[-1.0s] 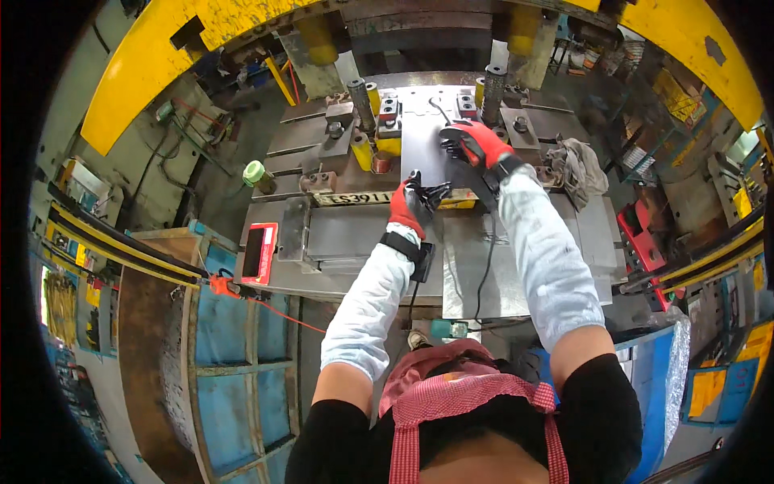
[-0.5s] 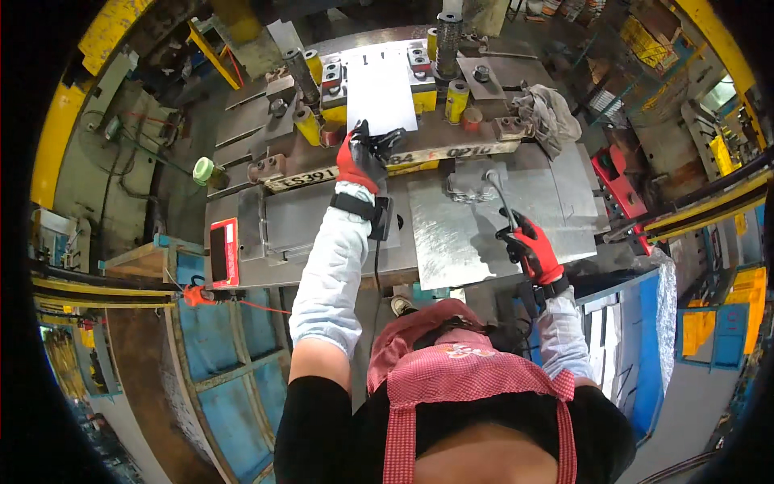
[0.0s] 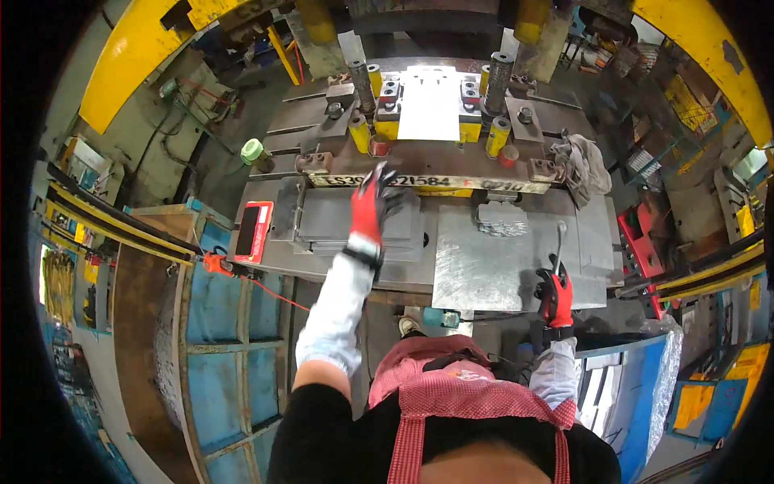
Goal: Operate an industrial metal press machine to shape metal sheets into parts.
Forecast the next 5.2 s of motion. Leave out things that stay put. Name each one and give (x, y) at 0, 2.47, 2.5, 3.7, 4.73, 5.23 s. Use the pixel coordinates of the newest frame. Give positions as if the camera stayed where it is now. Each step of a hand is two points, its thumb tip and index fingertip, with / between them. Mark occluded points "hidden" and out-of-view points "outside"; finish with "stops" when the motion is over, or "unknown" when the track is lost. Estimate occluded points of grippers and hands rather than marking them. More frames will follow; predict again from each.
metal pickup tool with round head: (559, 252) (558, 260) (557, 261) (516, 240) (470, 171) (450, 120)
rectangular metal sheet: (429, 104) (429, 104) (429, 104) (421, 102) (428, 166) (418, 117)
left hand: (366, 180)/(377, 171) (359, 284)/(351, 263) (361, 285)/(353, 265) (413, 130)/(424, 128) (351, 150)/(387, 150) (407, 158)/(435, 159)
right hand: (546, 272)/(550, 255) (550, 273)/(546, 269) (551, 273)/(548, 269) (519, 263)/(516, 251) (487, 206)/(482, 179) (457, 136)/(453, 133)

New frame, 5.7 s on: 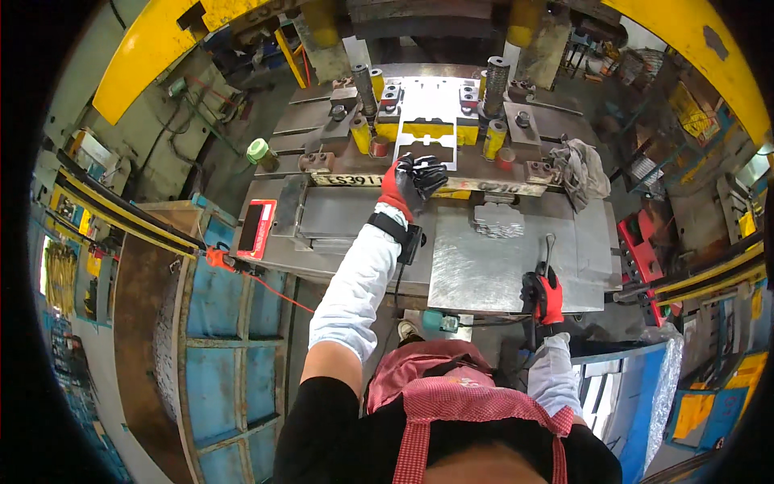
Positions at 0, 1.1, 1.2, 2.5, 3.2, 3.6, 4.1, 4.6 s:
metal pickup tool with round head: (548, 258) (550, 260) (551, 259) (519, 190) (531, 221) (522, 238) (451, 222) (421, 237)
rectangular metal sheet: (428, 121) (424, 120) (424, 118) (428, 122) (352, 253) (147, 303) hidden hidden
small stamped metal part: hidden hidden hidden (430, 99) (505, 191) (498, 219) stops
left hand: (409, 155)/(433, 157) (401, 152)/(426, 154) (401, 153)/(426, 155) (405, 155)/(424, 151) (307, 310)/(310, 291) (166, 325)/(161, 313) (352, 286)/(362, 281) (366, 257)/(368, 244)
right hand: (538, 276)/(540, 262) (545, 271)/(542, 261) (545, 271)/(542, 261) (512, 215)/(512, 195) (531, 245)/(526, 226) (522, 259)/(519, 248) (466, 250)/(463, 231) (447, 266)/(444, 244)

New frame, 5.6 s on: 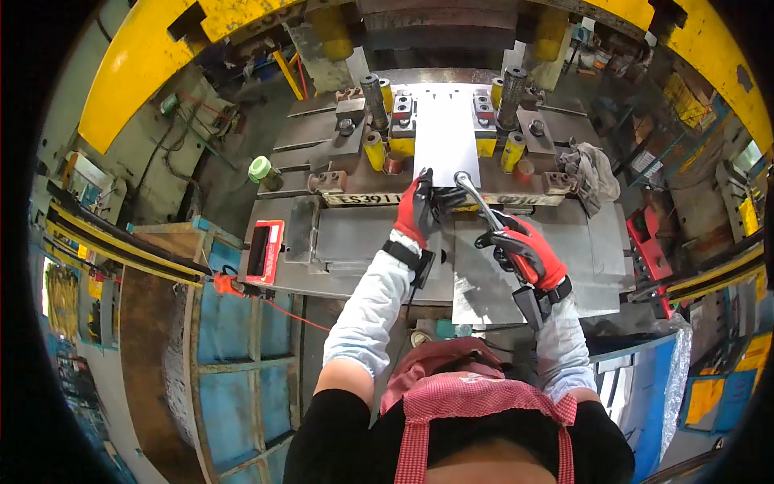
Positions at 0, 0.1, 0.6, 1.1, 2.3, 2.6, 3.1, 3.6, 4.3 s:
metal pickup tool with round head: (481, 206) (484, 204) (531, 216) (571, 264) (569, 262) (573, 265) (566, 263) (479, 117) (540, 246)
rectangular metal sheet: (445, 137) (449, 138) (451, 139) (449, 138) (440, 164) (450, 150) (446, 138) (459, 138) (446, 120)
left hand: (424, 175)/(441, 169) (425, 173)/(441, 169) (426, 167)/(440, 159) (421, 167)/(430, 157) (415, 166)/(425, 169) (418, 169)/(421, 165) (424, 164)/(436, 161) (435, 169)/(451, 171) (427, 141)/(441, 138)
right hand: (500, 237)/(490, 220) (501, 237)/(492, 223) (535, 250)/(529, 231) (561, 280)/(562, 272) (563, 280)/(563, 272) (560, 279)/(560, 269) (558, 292)/(564, 271) (474, 135)/(473, 130) (537, 273)/(537, 258)

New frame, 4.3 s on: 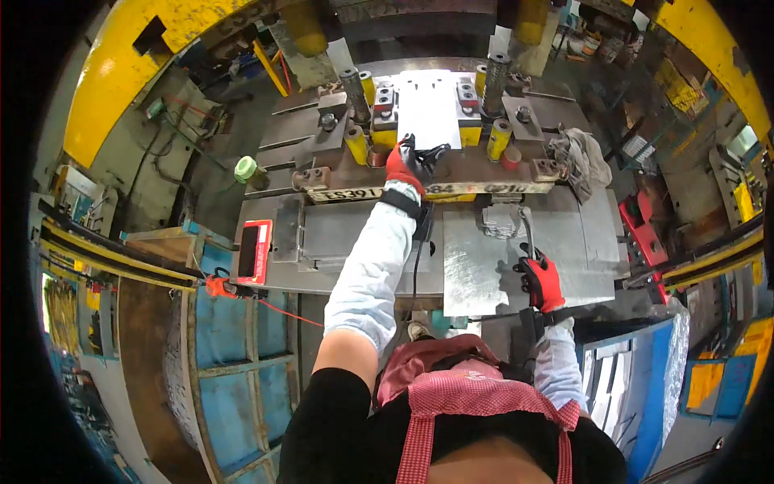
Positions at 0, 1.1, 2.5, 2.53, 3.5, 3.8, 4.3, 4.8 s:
metal pickup tool with round head: (530, 236) (563, 257) (565, 254) (566, 256) (449, 106) (508, 148) (540, 238) (469, 244)
rectangular metal sheet: (428, 113) (429, 112) (429, 112) (429, 112) (429, 112) (430, 113) (408, 136) (428, 248)
small stamped metal part: hidden hidden hidden hidden (430, 93) (473, 108) (509, 213) (509, 213)
left hand: (410, 134)/(424, 130) (374, 294)/(366, 276) (373, 289)/(366, 270) (373, 289)/(366, 270) (424, 193)/(432, 190) (423, 145)/(441, 141) (390, 168)/(392, 159) (388, 192)/(395, 185)
right hand: (528, 263)/(527, 248) (557, 273)/(555, 264) (560, 272)/(554, 264) (560, 272)/(555, 264) (458, 127)/(454, 131) (505, 186)/(498, 172) (535, 269)/(536, 249) (500, 290)/(493, 247)

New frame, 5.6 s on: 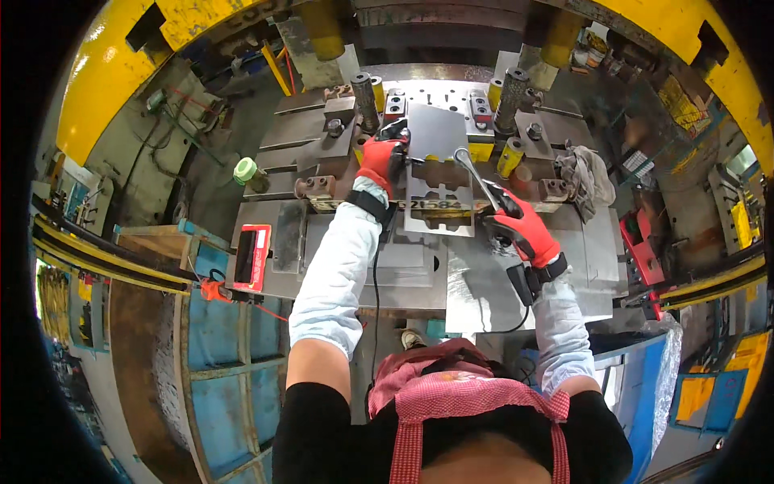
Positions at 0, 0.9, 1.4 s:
metal pickup tool with round head: (480, 181) (483, 146) (559, 261)
rectangular metal sheet: (438, 167) (444, 138) (445, 138)
left hand: (409, 142)/(409, 145) (428, 184)/(454, 181) (423, 180)/(443, 180)
right hand: (496, 216)/(493, 184) (494, 170)/(486, 161) (549, 285)/(554, 267)

